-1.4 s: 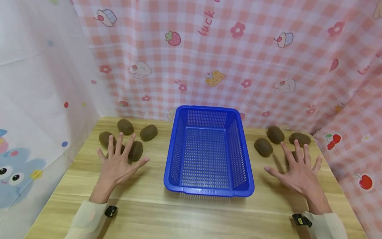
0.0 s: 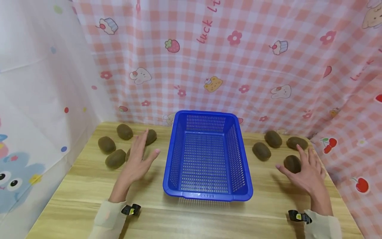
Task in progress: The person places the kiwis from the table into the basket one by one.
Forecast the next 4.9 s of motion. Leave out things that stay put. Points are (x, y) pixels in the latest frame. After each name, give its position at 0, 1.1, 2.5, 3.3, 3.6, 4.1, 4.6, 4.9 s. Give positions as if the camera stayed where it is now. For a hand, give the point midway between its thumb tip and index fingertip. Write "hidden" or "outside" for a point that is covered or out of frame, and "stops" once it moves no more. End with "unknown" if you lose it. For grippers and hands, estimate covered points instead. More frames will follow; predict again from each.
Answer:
brown kiwi: (292, 164) (293, 165) (294, 163) (284, 155) (279, 152) (268, 146) (256, 139) (249, 136)
left hand: (154, 139) (170, 148) stops
right hand: (283, 153) (286, 161) (286, 159) (278, 152) (272, 150) (262, 144) (251, 138) (243, 135)

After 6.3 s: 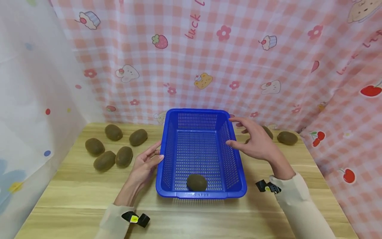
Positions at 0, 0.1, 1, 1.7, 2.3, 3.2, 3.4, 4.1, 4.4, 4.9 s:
brown kiwi: (252, 146) (252, 146) (252, 146) (252, 146) (253, 146) (253, 146) (253, 145) (252, 139) (252, 137) (248, 133)
right hand: (226, 130) (228, 129) (248, 129) (248, 136) (248, 142) (250, 143) (250, 142) (249, 137) (249, 135) (245, 132)

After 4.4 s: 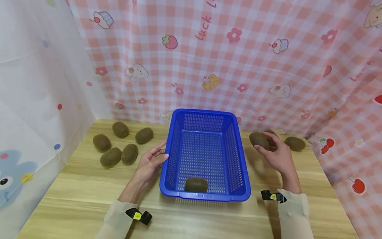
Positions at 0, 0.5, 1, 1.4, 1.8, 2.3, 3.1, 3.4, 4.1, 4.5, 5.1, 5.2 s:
brown kiwi: (259, 141) (256, 137) (250, 134) (242, 132) (234, 133) (222, 137) (204, 137) stops
right hand: (255, 138) (252, 135) (246, 132) (238, 131) (230, 132) (218, 137) (224, 132) (231, 128) (245, 126) (254, 125) (263, 126) (264, 126)

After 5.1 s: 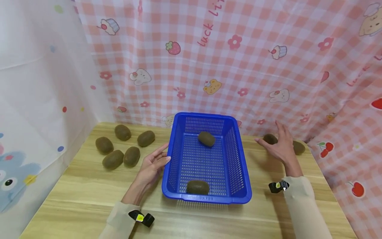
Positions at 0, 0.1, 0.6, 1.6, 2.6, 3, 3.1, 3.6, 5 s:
brown kiwi: (270, 139) (270, 139) (270, 139) (272, 141) (267, 136) (264, 132) (263, 131) (255, 129) (221, 141)
right hand: (263, 129) (264, 130) (267, 133) (268, 137) (263, 133) (260, 129) (259, 128) (252, 126) (224, 133)

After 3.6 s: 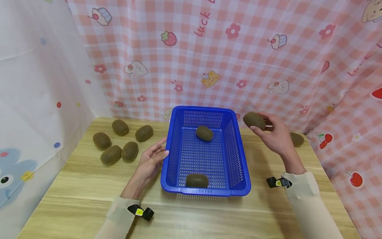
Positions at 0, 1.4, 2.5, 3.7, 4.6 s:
brown kiwi: (254, 121) (220, 135) (215, 180) stops
right hand: (251, 119) (222, 127) (239, 120) (263, 124) (285, 129)

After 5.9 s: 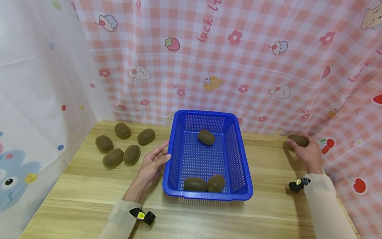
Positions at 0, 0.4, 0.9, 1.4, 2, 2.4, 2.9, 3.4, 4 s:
brown kiwi: (298, 140) (293, 138) (286, 135) (278, 132) (265, 129) (256, 128) (243, 128) (228, 131) (207, 147)
right hand: (291, 136) (286, 134) (280, 130) (272, 128) (258, 126) (249, 126) (237, 127) (222, 130) (219, 132)

